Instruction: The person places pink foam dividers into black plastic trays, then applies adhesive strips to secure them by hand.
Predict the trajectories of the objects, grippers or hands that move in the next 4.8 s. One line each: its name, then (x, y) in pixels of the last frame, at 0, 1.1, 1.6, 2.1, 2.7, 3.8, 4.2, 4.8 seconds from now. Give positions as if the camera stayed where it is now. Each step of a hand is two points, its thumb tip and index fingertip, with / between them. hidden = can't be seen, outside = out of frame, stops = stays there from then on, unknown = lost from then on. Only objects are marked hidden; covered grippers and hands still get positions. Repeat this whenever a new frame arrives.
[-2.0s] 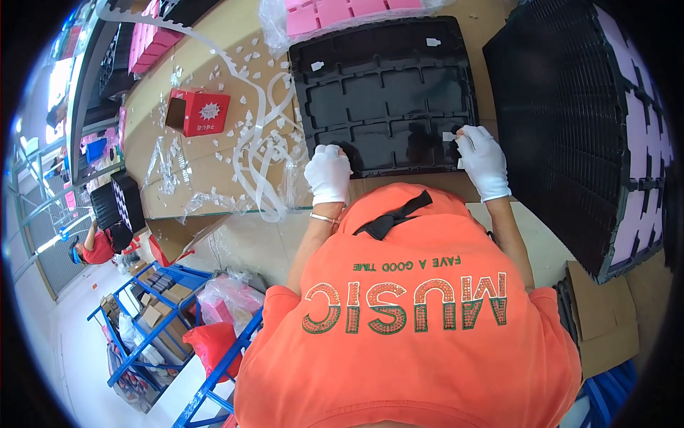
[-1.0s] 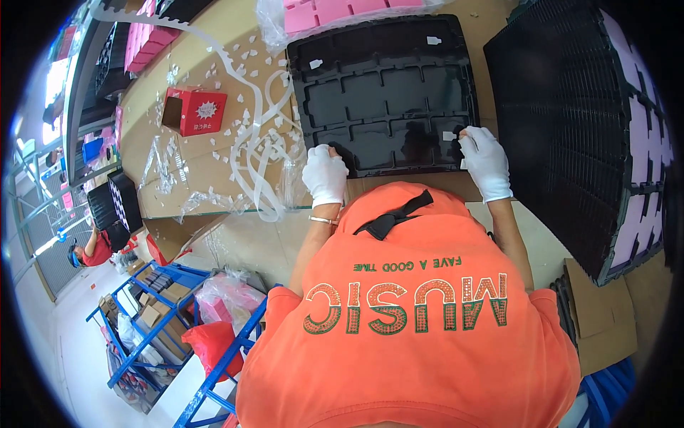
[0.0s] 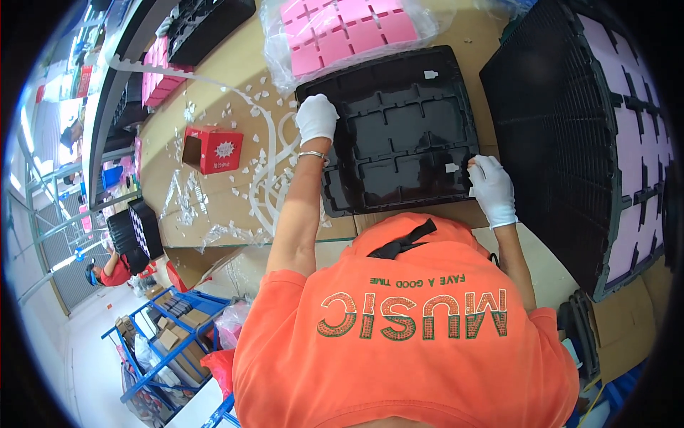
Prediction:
small white tab backing: (431, 74) (432, 77) (421, 84) (407, 93) hidden hidden hidden hidden
left hand: (328, 102)/(324, 105) (428, 80)/(423, 79) (428, 75)/(422, 78) (388, 87)/(394, 89) (446, 167)/(440, 164) (229, 144)/(235, 145) (194, 139)/(193, 130) (305, 67)/(296, 59)
right hand: (474, 166)/(474, 162) (474, 172)/(473, 170) (477, 172)/(474, 170) (474, 173)/(473, 170) (480, 189)/(481, 186) (466, 192)/(464, 188) (448, 153)/(444, 143) (414, 37)/(421, 29)

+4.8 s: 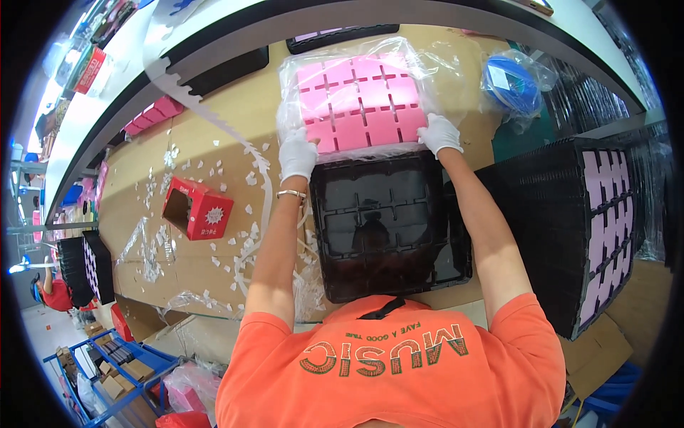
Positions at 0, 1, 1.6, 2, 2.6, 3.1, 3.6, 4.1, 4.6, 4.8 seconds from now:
pink foam divider sheet: (359, 105) (363, 101) (372, 146) (387, 199) (395, 226) stops
left hand: (317, 141)/(310, 131) (306, 94)/(307, 105) (319, 190)/(318, 197) (334, 250)/(333, 252) (337, 272)/(332, 277) (339, 278)/(331, 285) (358, 296)/(353, 279) (357, 303)/(349, 281) (352, 299)/(345, 280) (347, 246)/(341, 234)
right hand: (421, 130)/(427, 123) (388, 139)/(393, 115) (447, 180)/(443, 174) (455, 240)/(452, 237) (457, 263)/(455, 263) (458, 268)/(455, 264) (453, 275)/(446, 262) (452, 276)/(445, 264) (454, 272)/(447, 259) (451, 225)/(448, 211)

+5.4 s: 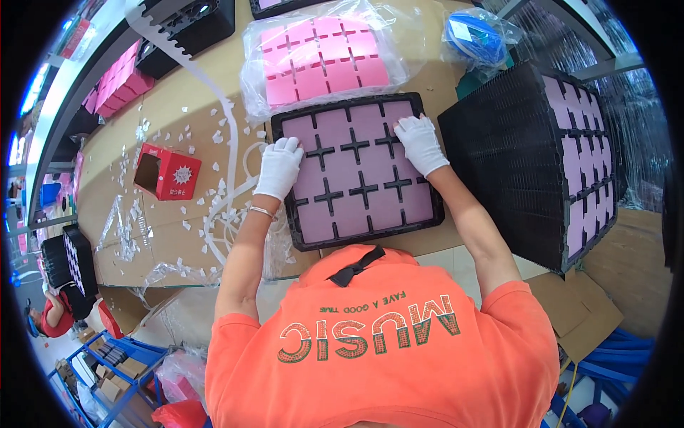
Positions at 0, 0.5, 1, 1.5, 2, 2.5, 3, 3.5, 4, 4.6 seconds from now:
black plastic tray: (358, 168) (358, 168) (358, 168) (351, 162) (516, 203) (562, 154) (572, 151) (573, 155) (560, 136) (585, 165)
pink foam divider sheet: (358, 168) (358, 166) (357, 164) (351, 157) (498, 185) (562, 153) (571, 150) (573, 155) (562, 137) (587, 165)
left hand: (297, 155)/(301, 146) (299, 156)/(300, 152) (285, 149)/(288, 142) (267, 168)/(269, 169) (317, 182)/(322, 168) (536, 172)/(542, 157) (537, 174)/(539, 164) (538, 180)/(538, 174) (478, 148)/(493, 133) (237, 158)/(243, 132)
right hand: (400, 131)/(396, 124) (406, 135)/(401, 130) (417, 132)/(414, 123) (422, 144)/(426, 142) (601, 196)/(602, 170) (610, 160)/(606, 149) (607, 149)/(606, 144) (609, 156)/(612, 154) (613, 149)/(616, 135) (446, 107)/(426, 87)

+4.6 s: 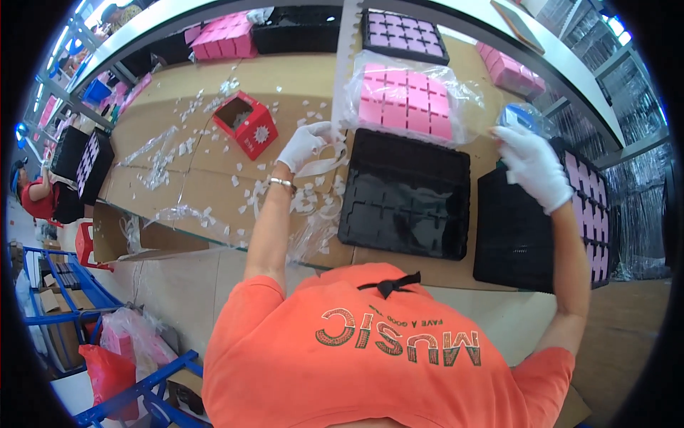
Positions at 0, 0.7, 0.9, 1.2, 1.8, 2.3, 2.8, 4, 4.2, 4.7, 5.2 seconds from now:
long white adhesive tab strip: (339, 107) (360, 122) (360, 119) (352, 114) (346, 122) (355, 124) (332, 116) (347, 116) (349, 113) (335, 106) (332, 109)
small white adhesive tab: hidden hidden (362, 147) (373, 135) (379, 150) stops
small white adhesive tab: hidden hidden hidden hidden hidden (352, 147) (363, 224) stops
small white adhesive tab: hidden hidden hidden hidden hidden hidden hidden hidden (355, 135) (459, 157) (453, 172)
left hand: (323, 143)/(336, 126) (355, 165)/(352, 149) (346, 155)/(344, 135) (341, 147)/(341, 136) (343, 148)/(347, 148) (348, 158)/(347, 154) (333, 141)/(332, 136) (347, 147)/(345, 145) (350, 146)/(350, 144) (335, 135)/(340, 136) (333, 137)/(337, 135)
right hand: (505, 148)/(496, 133) (360, 150)/(361, 152) (360, 148)/(361, 153) (372, 136)/(376, 143) (382, 146)/(387, 139) (359, 148)/(359, 151) (369, 224)/(372, 224) (354, 135)/(358, 137) (354, 135)/(355, 141) (460, 156)/(457, 158) (457, 169)/(459, 169)

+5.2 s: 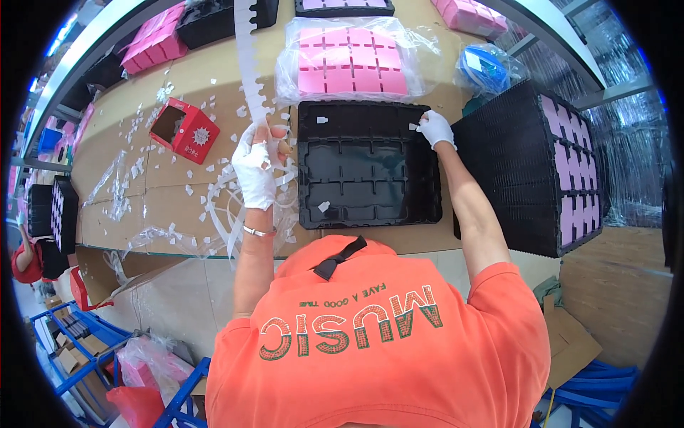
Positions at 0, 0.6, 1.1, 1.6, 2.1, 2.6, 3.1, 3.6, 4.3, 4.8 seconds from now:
long white adhesive tab strip: (253, 96) (258, 108) (249, 113) (261, 106) (259, 103) (257, 110) (266, 99) (264, 94) (260, 103) (250, 105)
small white adhesive tab: hidden hidden hidden hidden hidden hidden hidden (289, 112) (354, 135) (419, 199)
left hand: (262, 126)/(269, 121) (269, 139)/(272, 127) (271, 147)/(277, 136) (276, 145)/(280, 136) (273, 145)/(277, 134) (266, 138)/(268, 123) (264, 128)/(274, 126) (272, 130)/(284, 125) (264, 130)/(268, 124) (245, 128)/(244, 125)
right hand: (418, 122)/(421, 121) (372, 115)/(364, 105) (297, 147)/(271, 137) (326, 125)/(312, 106) (368, 131)/(347, 115) (424, 132)/(417, 114) (413, 145)/(413, 120) (284, 108)/(286, 105) (364, 131)/(361, 136) (420, 198)/(425, 201)

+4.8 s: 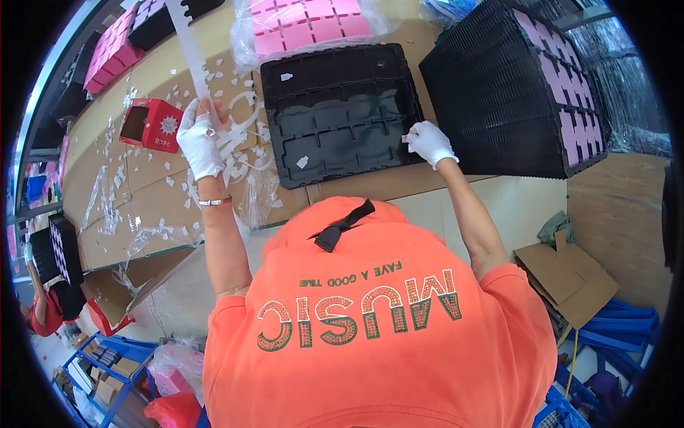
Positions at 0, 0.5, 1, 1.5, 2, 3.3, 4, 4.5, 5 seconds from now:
long white adhesive tab strip: (199, 75) (218, 48) stops
small white adhesive tab: (302, 162) (302, 162) (302, 162) (302, 162) (302, 162) (294, 167) hidden hidden (277, 151)
left hand: (205, 101)/(205, 99) (338, 137)/(336, 134) (402, 145)/(395, 146) (397, 141)/(391, 140) (399, 143)/(393, 142) (294, 168)/(289, 171) (302, 166)/(295, 171) (301, 167)/(294, 168) (268, 145)/(270, 148)
right hand: (407, 137)/(413, 140) (404, 162)/(401, 148) (428, 163)/(425, 158) (429, 164)/(426, 159) (434, 168)/(431, 164) (409, 151)/(405, 148) (403, 150)/(398, 149) (401, 147)/(396, 146) (403, 143)/(398, 141)

